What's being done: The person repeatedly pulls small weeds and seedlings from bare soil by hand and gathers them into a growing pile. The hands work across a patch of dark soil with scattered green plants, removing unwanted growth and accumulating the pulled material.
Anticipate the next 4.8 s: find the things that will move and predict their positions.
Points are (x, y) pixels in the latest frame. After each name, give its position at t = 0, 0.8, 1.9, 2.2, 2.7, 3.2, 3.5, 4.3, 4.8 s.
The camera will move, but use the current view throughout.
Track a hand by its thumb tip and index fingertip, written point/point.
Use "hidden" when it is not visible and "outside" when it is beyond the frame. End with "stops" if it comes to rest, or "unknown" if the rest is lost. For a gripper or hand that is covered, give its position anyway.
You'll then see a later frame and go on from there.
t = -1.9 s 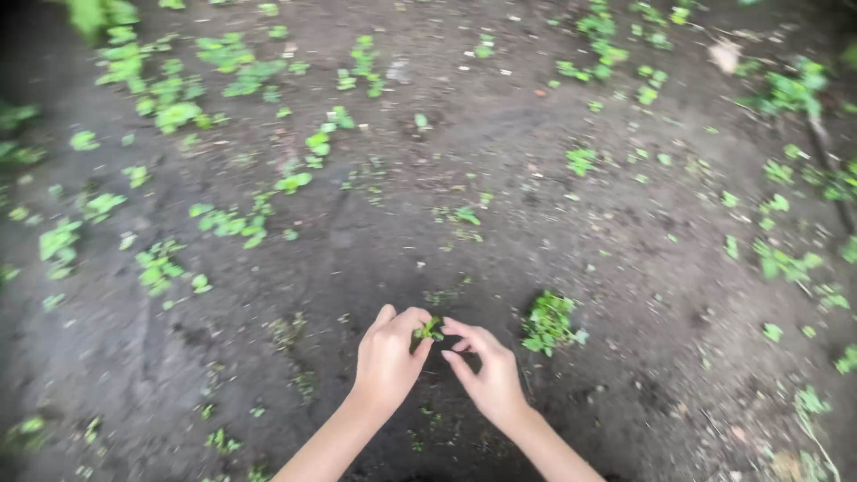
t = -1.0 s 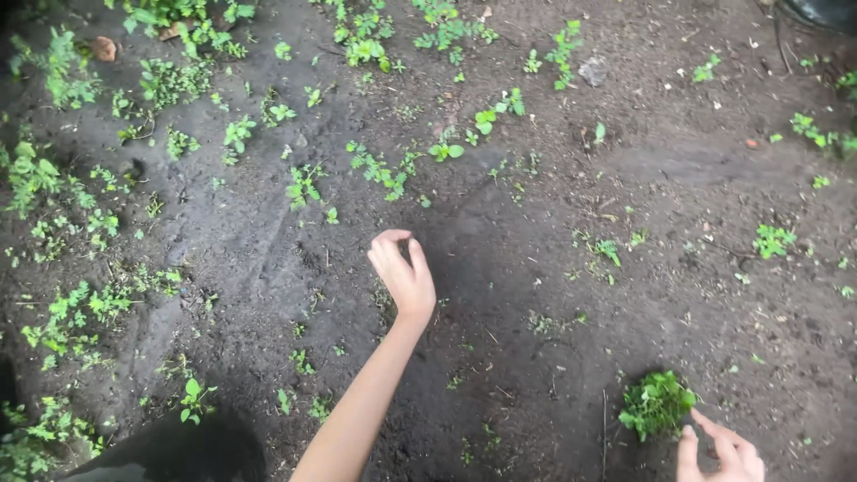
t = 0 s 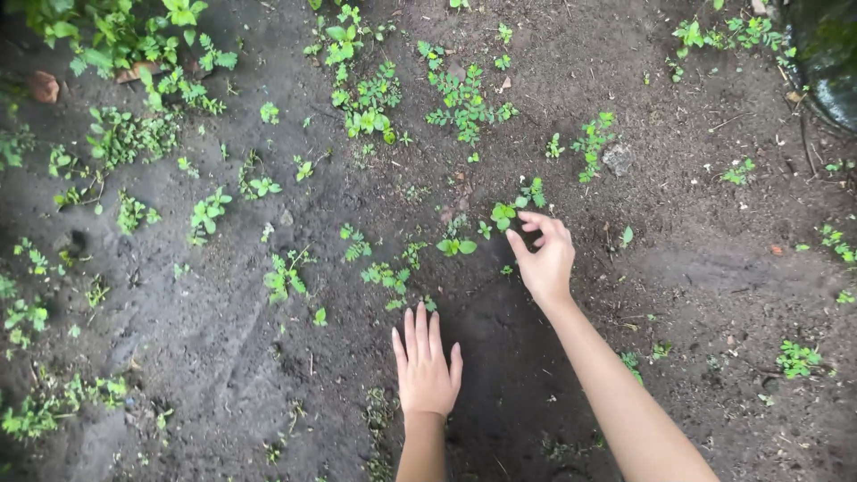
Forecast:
bunch of green seedlings: (502, 214) (549, 217) (562, 187) (495, 249) (462, 249) (503, 239) (498, 234) (475, 238) (520, 222)
right hand: (513, 234)/(520, 216) (530, 225)/(533, 224) (544, 198)/(545, 207) (470, 263)/(476, 251) (453, 257)/(461, 257) (479, 249)/(495, 229) (480, 235)/(493, 240) (462, 237)/(466, 229) (521, 221)/(526, 220)

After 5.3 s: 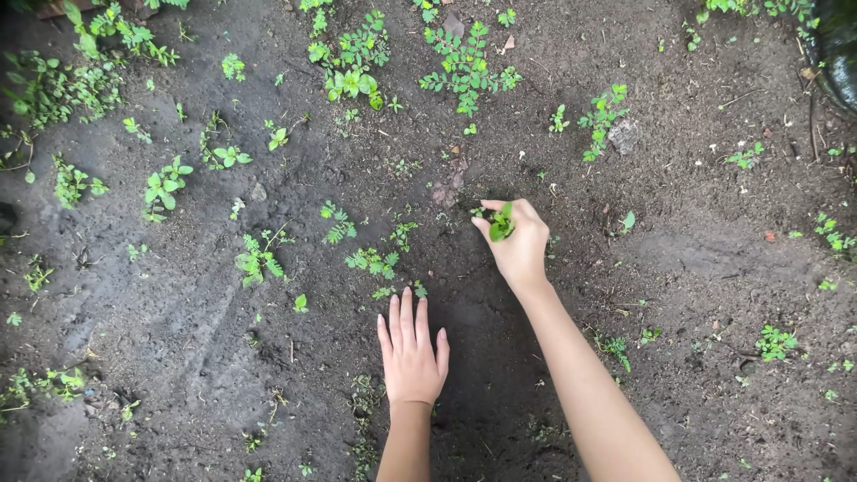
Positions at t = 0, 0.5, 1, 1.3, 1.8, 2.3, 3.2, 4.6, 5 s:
bunch of green seedlings: (501, 222) (459, 255) (412, 263) (434, 261) (388, 256) (396, 273) (448, 202) (460, 241) (431, 206)
right hand: (477, 218)/(485, 206) (434, 250)/(439, 244) (396, 262)/(399, 264) (402, 260)/(415, 262) (368, 263)/(381, 258) (384, 283)/(377, 267) (426, 201)/(428, 204) (432, 246)/(438, 247) (401, 229)/(414, 204)

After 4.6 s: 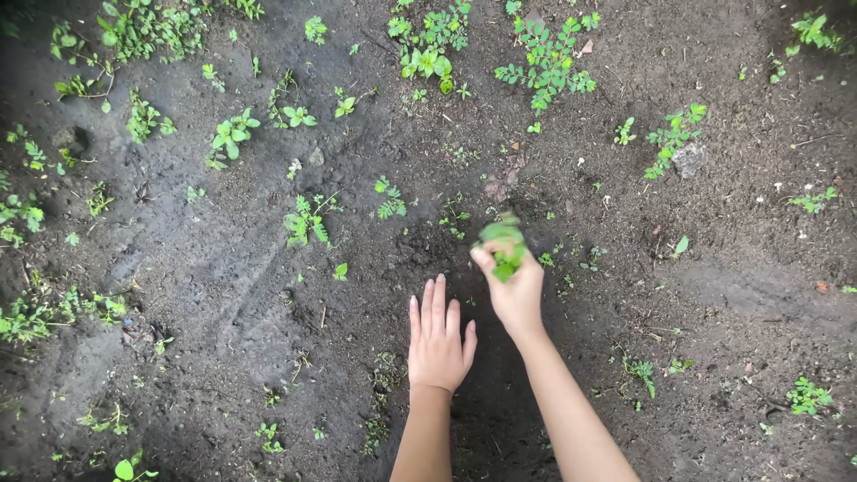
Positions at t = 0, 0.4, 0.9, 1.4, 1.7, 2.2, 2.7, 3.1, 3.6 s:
pile of pulled weeds: hidden hidden hidden hidden hidden outside outside outside (825, 420)
bunch of green seedlings: (503, 248) (478, 209) (465, 205) (485, 186) (579, 203) (703, 398) (616, 473) hidden hidden
left hand: (473, 322)/(456, 300) (473, 322)/(454, 299) (470, 316)/(452, 294) (473, 317)/(454, 295) (467, 316)/(449, 294) (432, 314)/(416, 294) (424, 304)/(403, 291) (414, 302)/(406, 296) (398, 292)/(401, 279)
right hand: (475, 249)/(480, 250) (444, 226)/(462, 205) (442, 213)/(453, 203) (482, 188)/(484, 195) (537, 207)/(542, 205) (663, 401)/(663, 393) outside/(630, 461) outside/(631, 461) (732, 402)/(772, 378)

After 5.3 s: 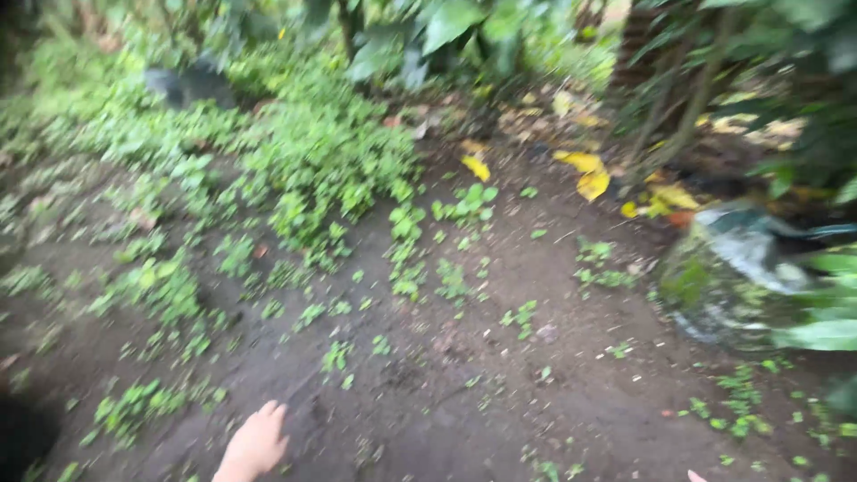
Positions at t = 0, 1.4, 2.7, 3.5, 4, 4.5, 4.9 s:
bunch of feathery-leaved weeds: hidden (345, 397) (381, 358) (370, 331) (336, 361) (344, 322) (365, 297)
left hand: (289, 439)/(285, 403) (323, 387)/(318, 368) (320, 388)/(307, 375) (316, 384)/(298, 369) stops

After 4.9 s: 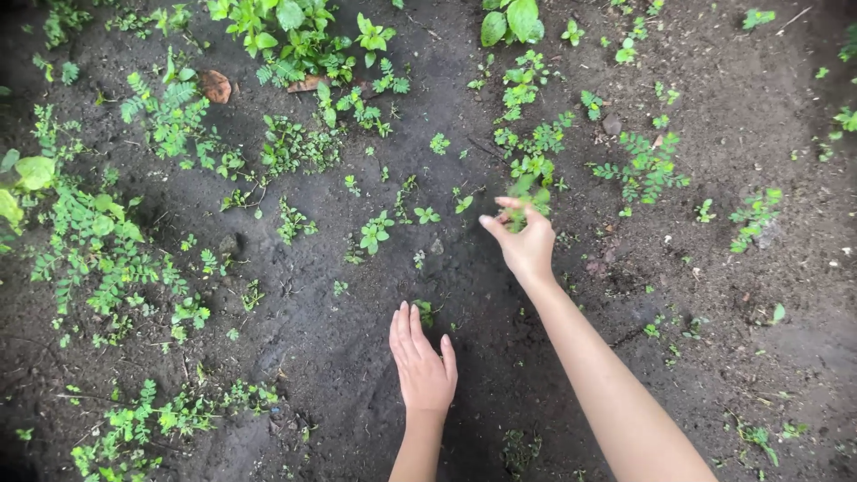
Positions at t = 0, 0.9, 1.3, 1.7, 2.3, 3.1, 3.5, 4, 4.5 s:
bunch of feathery-leaved weeds: (522, 205) (441, 199) (429, 178) (379, 222) (418, 174) (346, 237) (407, 200) (650, 183) (785, 236)
left hand: (443, 335)/(414, 308) (445, 329)/(420, 300) (444, 328)/(422, 301) (447, 335)/(425, 307) (447, 336)/(426, 308) (445, 339)/(426, 316) (442, 338)/(425, 314) (463, 344)/(442, 322) (474, 361)/(446, 341)
right hand: (486, 216)/(497, 205) (429, 218)/(431, 199) (416, 197)/(422, 196) (383, 236)/(378, 212) (414, 191)/(418, 187) (347, 247)/(356, 233) (417, 218)/(415, 209) (626, 189)/(655, 189) (765, 241)/(767, 244)

